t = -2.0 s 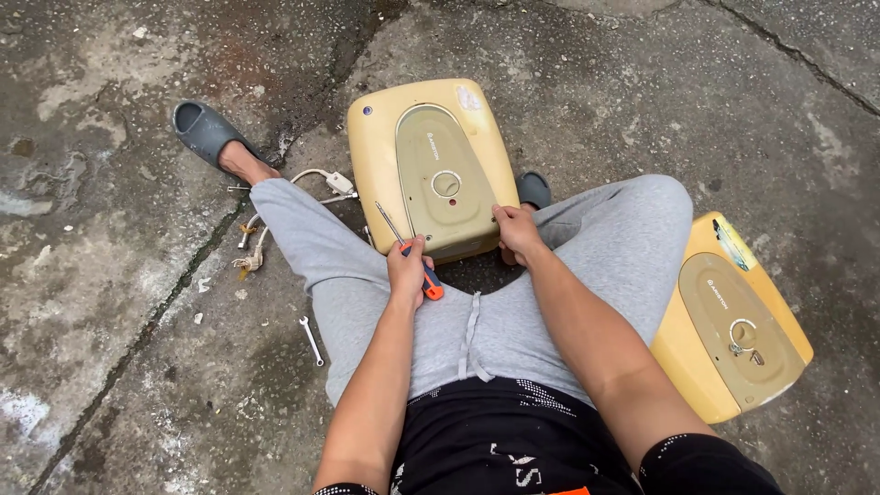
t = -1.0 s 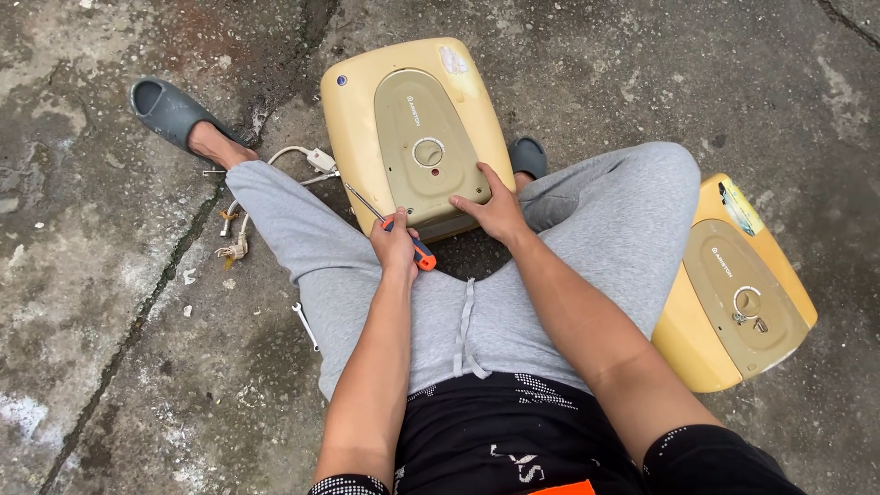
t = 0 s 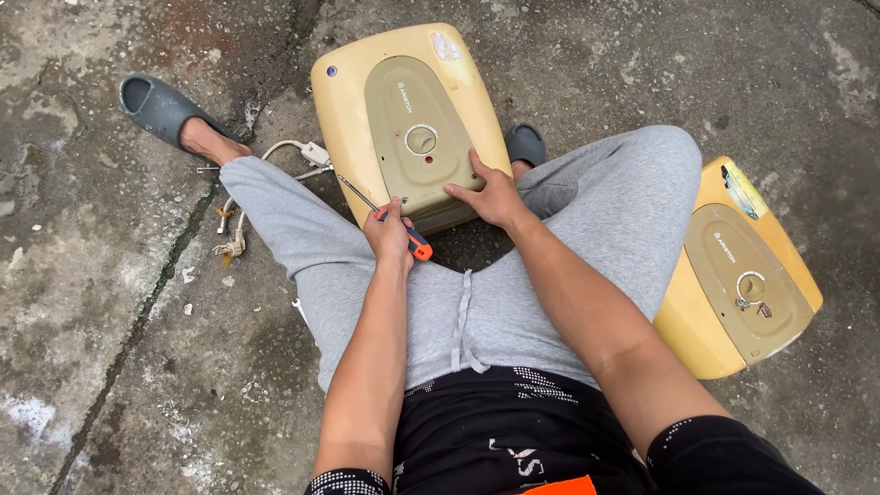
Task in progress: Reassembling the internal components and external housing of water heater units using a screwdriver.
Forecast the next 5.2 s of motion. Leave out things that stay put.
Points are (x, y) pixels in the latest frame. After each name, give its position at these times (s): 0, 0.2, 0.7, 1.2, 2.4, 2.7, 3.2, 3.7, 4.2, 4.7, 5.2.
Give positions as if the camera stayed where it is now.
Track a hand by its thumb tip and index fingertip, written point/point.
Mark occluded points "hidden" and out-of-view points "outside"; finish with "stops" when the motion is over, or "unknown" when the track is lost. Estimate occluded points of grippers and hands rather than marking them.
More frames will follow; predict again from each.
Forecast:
round beige control knob: (421, 139) (421, 139) (421, 139) (421, 139) (421, 139) (421, 139) (421, 139) (420, 140) (421, 139) (442, 108) (423, 136)
left hand: (394, 199)/(394, 205) (395, 198)/(394, 203) (391, 204)/(390, 208) (401, 204)/(390, 218) stops
right hand: (443, 189)/(469, 152) (442, 200)/(469, 149) (443, 201)/(469, 150) (446, 206)/(469, 158) (372, 74)/(380, 19) (377, 141)/(377, 111) (427, 118)/(419, 112) (430, 147)/(426, 139) (423, 148)/(418, 121) (441, 106)/(445, 101) (416, 146)/(419, 128)

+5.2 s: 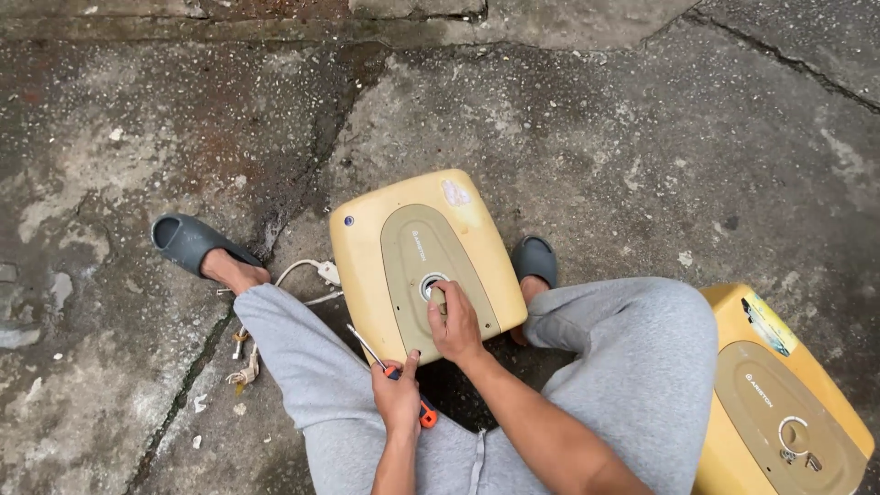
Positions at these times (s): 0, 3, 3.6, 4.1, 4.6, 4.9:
orange and blue screwdriver: (392, 373) (299, 434) outside (334, 430) (344, 261) (345, 278)
round beige control knob: (439, 296) (602, 300) (585, 384) (576, 346) (512, 304) (483, 285)
left hand: (414, 353)/(403, 371) (287, 426)/(298, 398) outside/(391, 486) (328, 427)/(333, 387) (355, 255)/(350, 236) (357, 288)/(344, 262)
right hand: (432, 306)/(434, 287) (589, 301)/(579, 267) (598, 405)/(574, 345) (590, 345)/(558, 316) (402, 281)/(402, 259) (441, 291)/(418, 280)

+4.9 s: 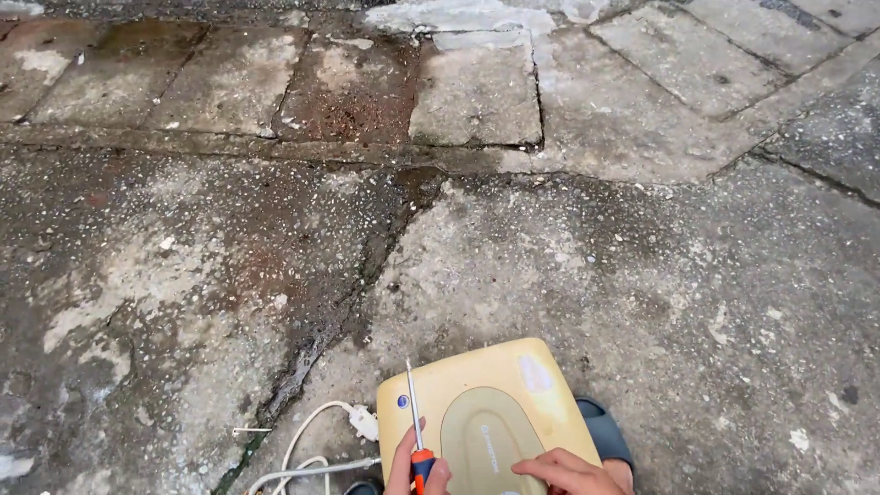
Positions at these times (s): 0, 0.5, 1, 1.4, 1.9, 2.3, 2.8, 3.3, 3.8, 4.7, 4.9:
orange and blue screwdriver: (421, 458) (430, 447) (486, 418) (484, 409) (475, 421) (481, 423) (482, 416) (481, 419) (482, 422) stops
round beige control knob: outside (568, 475) (554, 476) (556, 487) outside outside outside outside outside outside outside
left hand: (437, 476)/(420, 433) (446, 471)/(444, 426) (486, 472)/(497, 425) outside/(485, 430) (493, 487)/(477, 443) outside/(478, 438) outside/(480, 432) outside/(480, 434) outside/(480, 437) stops
right hand: outside/(517, 478) outside/(563, 453) outside/(547, 455) outside/(549, 478) outside outside outside outside outside/(548, 493) outside outside

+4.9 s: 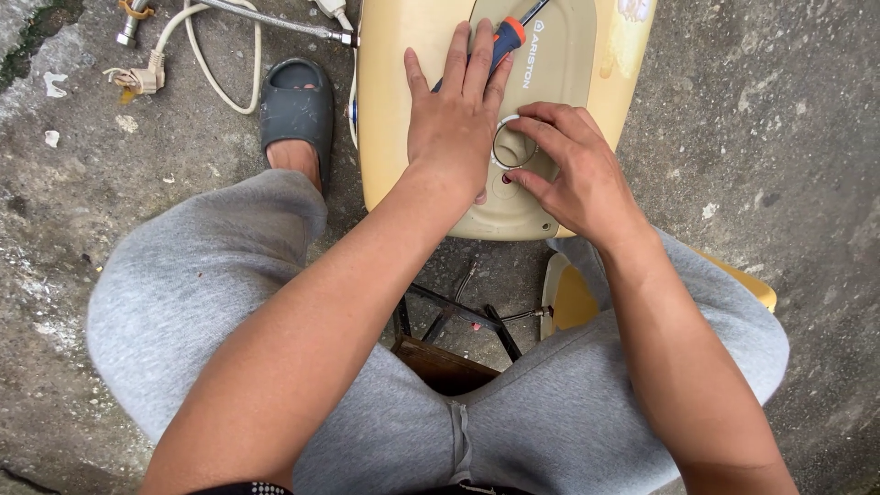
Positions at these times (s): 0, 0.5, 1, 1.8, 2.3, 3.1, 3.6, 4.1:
orange and blue screwdriver: (514, 28) (520, 28) (522, 36) (522, 49) (518, 33) (524, 26) (510, 13) (695, 253)
round beige control knob: (514, 143) (517, 142) (513, 147) (517, 154) (515, 143) (521, 136) (547, 143) (547, 143)
left hand: (471, 190)/(500, 51) (474, 191)/(503, 52) (468, 146)/(505, 58) (478, 150)/(510, 61) (474, 187)/(506, 52) (482, 187)/(509, 51) (483, 101)/(497, 42) (634, 330)/(666, 287)
right hand: (514, 176)/(513, 126) (514, 144)/(545, 153) (514, 158)/(538, 162) (508, 166)/(534, 176) (510, 153)/(531, 167) (520, 148)/(538, 161) (611, 139)/(601, 157) (715, 416)/(696, 388)

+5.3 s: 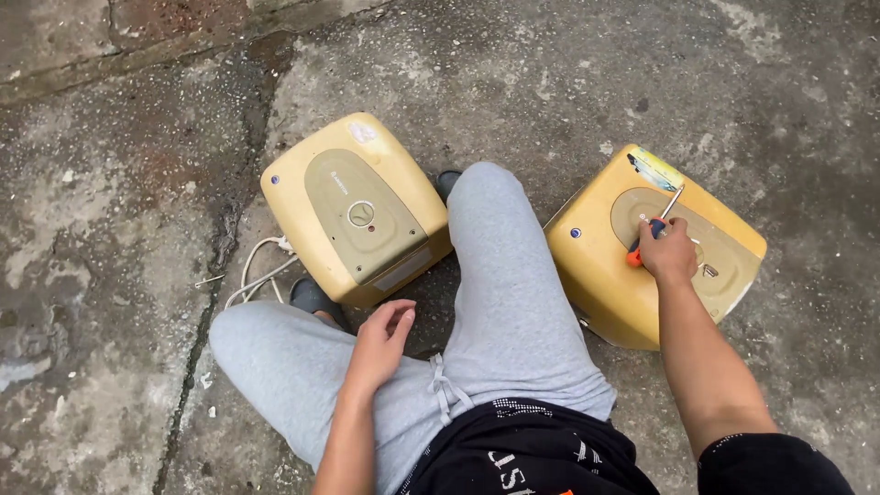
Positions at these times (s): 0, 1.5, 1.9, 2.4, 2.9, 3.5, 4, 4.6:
orange and blue screwdriver: (657, 224) (746, 276) (733, 276) (754, 272) (769, 231) (593, 146) (399, 108) (358, 131)
small metal screw: hidden (672, 267) (672, 267) (679, 265) (632, 235) (459, 207) (344, 181) (327, 198)
left hand: (408, 312)/(411, 304) (368, 265)/(334, 229) (369, 264)/(332, 229) (373, 261)/(340, 229) (426, 242)/(423, 217) (453, 211)/(462, 190) (340, 187)/(348, 183) (323, 198)/(330, 196)
right hand: (643, 224)/(670, 225) (755, 277)/(754, 281) (743, 275)/(739, 280) (775, 268)/(768, 274) (831, 229)/(793, 223) (652, 116)/(605, 121) (412, 73)/(404, 93) (363, 112)/(360, 120)

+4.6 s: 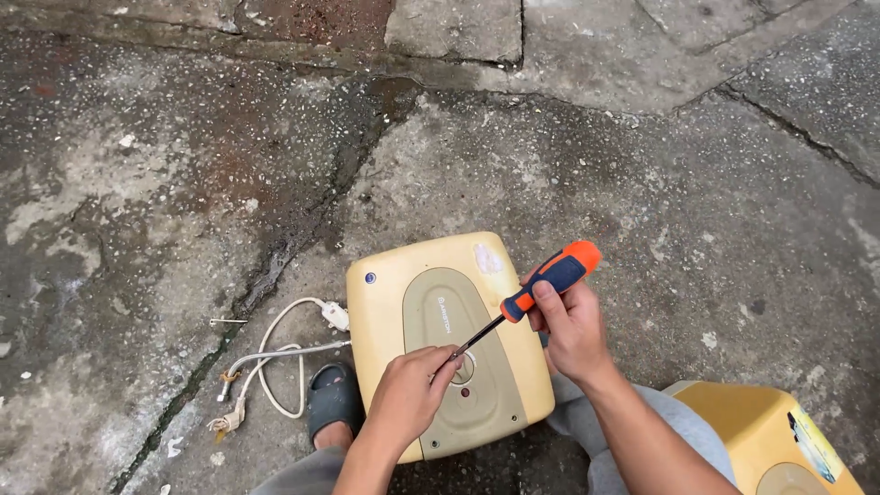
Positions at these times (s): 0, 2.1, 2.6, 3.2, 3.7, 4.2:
orange and blue screwdriver: (524, 301) hidden hidden (549, 312) (564, 300) (572, 296)
small metal screw: (452, 356) hidden hidden (482, 364) (490, 366) (486, 355)

